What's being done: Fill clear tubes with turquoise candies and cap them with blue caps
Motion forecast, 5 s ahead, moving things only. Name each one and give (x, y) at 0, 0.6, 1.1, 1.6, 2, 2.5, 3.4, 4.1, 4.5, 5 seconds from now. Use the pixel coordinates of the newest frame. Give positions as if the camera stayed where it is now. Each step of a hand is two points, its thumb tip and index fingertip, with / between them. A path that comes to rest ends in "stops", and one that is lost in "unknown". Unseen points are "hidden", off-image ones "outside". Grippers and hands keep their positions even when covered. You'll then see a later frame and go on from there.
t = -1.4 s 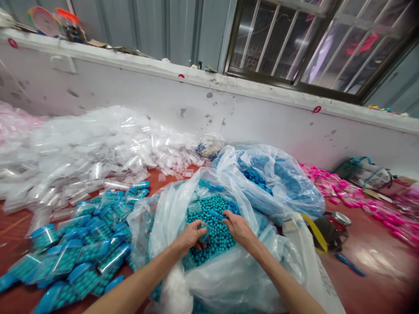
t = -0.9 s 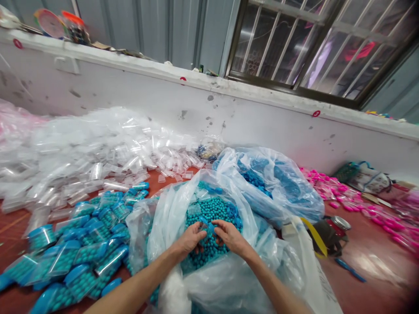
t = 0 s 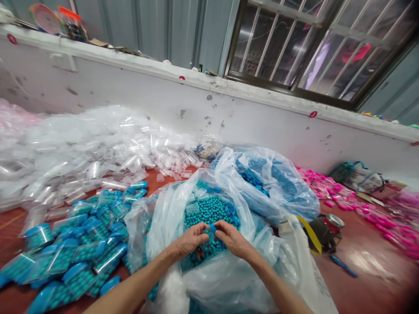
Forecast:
large clear plastic bag of turquoise candies: (208, 242) (208, 242) (208, 242) (208, 242) (208, 242) (208, 242) (208, 242) (208, 244) (209, 227) (202, 240)
clear candy tube: (204, 238) (205, 236) (205, 236) (205, 237) (204, 237) (208, 235) (138, 213) hidden hidden hidden
blue tube cap: (211, 229) (211, 226) (209, 228) (210, 230) (209, 229) (211, 228) (143, 206) hidden hidden hidden
left hand: (214, 236)/(211, 234) (213, 232)/(212, 227) (211, 231)/(212, 225) (214, 233)/(212, 226) (213, 232)/(212, 227) (214, 233)/(212, 218) (146, 208)/(146, 195) (188, 283)/(203, 264) (204, 231)/(211, 224) (180, 290)/(191, 269)
right hand: (215, 231)/(212, 232) (217, 232)/(210, 224) (217, 233)/(207, 230) (216, 233)/(212, 233) (216, 234)/(212, 234) (206, 247)/(210, 217) (212, 247)/(209, 246) (221, 274)/(215, 264) (230, 232)/(225, 231) (192, 233)/(189, 235)

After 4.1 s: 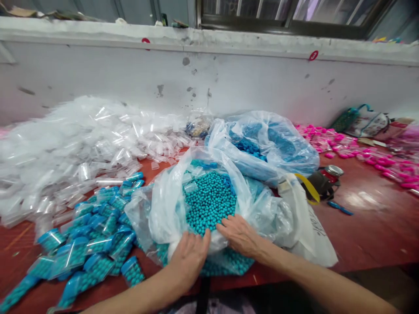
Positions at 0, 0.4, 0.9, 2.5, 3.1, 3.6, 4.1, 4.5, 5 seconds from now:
large clear plastic bag of turquoise candies: (209, 216) (207, 202) (204, 214) (208, 216) stops
clear candy tube: hidden hidden hidden (210, 217) (207, 218) (200, 209) (199, 220) (208, 219) (206, 212)
left hand: (195, 251)/(207, 234) (198, 208)/(205, 200) (189, 258)/(196, 240) (215, 219)/(213, 217) (209, 212)/(209, 210) (204, 211)/(205, 207) (204, 229)/(209, 231) (216, 219)/(214, 215) (214, 208)/(211, 205)
right hand: (225, 238)/(218, 231) (226, 203)/(222, 203) (192, 211)/(190, 213) (223, 221)/(216, 211) (225, 190)/(220, 188) (224, 194)/(218, 193) (227, 201)/(223, 197) (224, 218)/(221, 212) (224, 193)/(224, 191)

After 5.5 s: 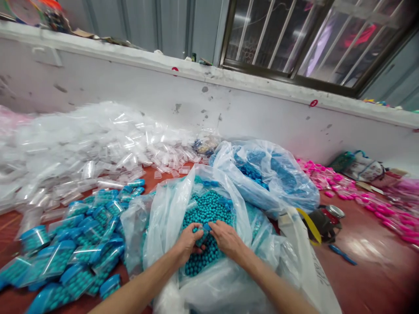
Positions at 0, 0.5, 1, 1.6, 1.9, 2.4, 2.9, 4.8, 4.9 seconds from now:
clear candy tube: (200, 235) (201, 235) (203, 240) (201, 240) (203, 238) (206, 236) (208, 241) hidden hidden
left hand: (207, 229)/(204, 228) (210, 232)/(206, 222) (210, 231)/(208, 226) (210, 231)/(208, 226) (211, 230)/(210, 223) (215, 231)/(213, 220) (213, 232)/(214, 230) (215, 233)/(217, 227) unknown
right hand: (215, 230)/(210, 230) (218, 231)/(210, 229) (213, 239)/(206, 243) (214, 238)/(204, 233) (217, 227)/(215, 221) (203, 253)/(206, 221) (202, 254)/(206, 224) (226, 205)/(221, 207) (225, 210)/(221, 212)

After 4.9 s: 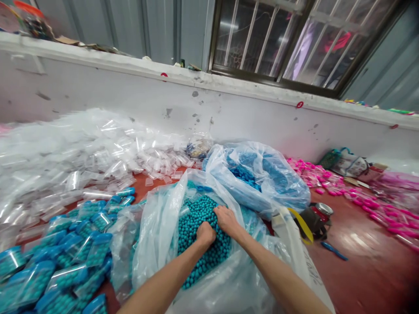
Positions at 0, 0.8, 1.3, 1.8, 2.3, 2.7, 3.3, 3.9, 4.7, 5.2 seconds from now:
clear candy tube: (202, 229) (195, 238) (196, 243) (193, 241) (195, 238) (195, 239) (197, 243) (195, 243) (196, 243) (179, 240)
blue tube cap: hidden (216, 233) (219, 226) (218, 228) (207, 232) (203, 232) (202, 234) (200, 234) (197, 234) (182, 233)
right hand: (219, 215)/(215, 217) (224, 232)/(216, 228) (220, 234)/(216, 234) (222, 231)/(219, 234) (210, 238)/(208, 236) (206, 234)/(206, 231) (210, 233)/(203, 232) (208, 239)/(205, 233) (194, 258)/(196, 227) (191, 265)/(193, 226)

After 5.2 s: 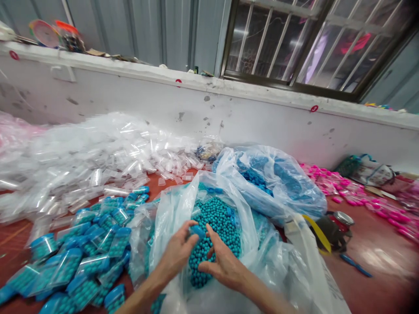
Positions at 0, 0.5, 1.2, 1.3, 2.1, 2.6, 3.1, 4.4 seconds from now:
clear candy tube: hidden (193, 211) (200, 256) (209, 248) (213, 233) (204, 240) (205, 244) (204, 247)
blue tube cap: hidden hidden hidden hidden (229, 217) (226, 232) (219, 239) (209, 240)
left hand: (195, 234)/(196, 226) (184, 216)/(187, 213) (217, 243)/(214, 243) (221, 234)/(220, 235) (219, 229)/(216, 229) (212, 236)/(210, 239) (211, 238)/(209, 241) (213, 240)/(212, 235)
right hand: (204, 263)/(206, 226) (212, 232)/(207, 229) (227, 240)/(221, 236) (228, 238)/(223, 231) (232, 222)/(226, 216) (227, 241)/(221, 225) (222, 240)/(220, 245) (218, 244)/(215, 253)

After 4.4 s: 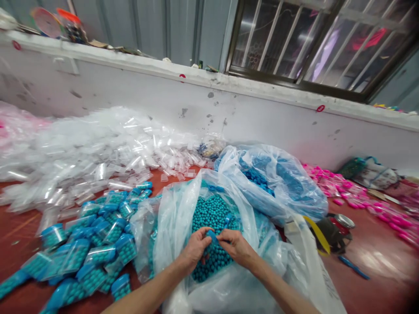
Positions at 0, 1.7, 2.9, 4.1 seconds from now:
large clear plastic bag of turquoise candies: (212, 244) (212, 244) (202, 237) (203, 237)
left hand: (216, 236)/(215, 231) (216, 238)/(218, 238) (181, 208)/(178, 204) (189, 195)/(185, 190)
right hand: (220, 240)/(217, 248) (204, 262)/(210, 231) (180, 248)/(175, 245) (214, 197)/(208, 194)

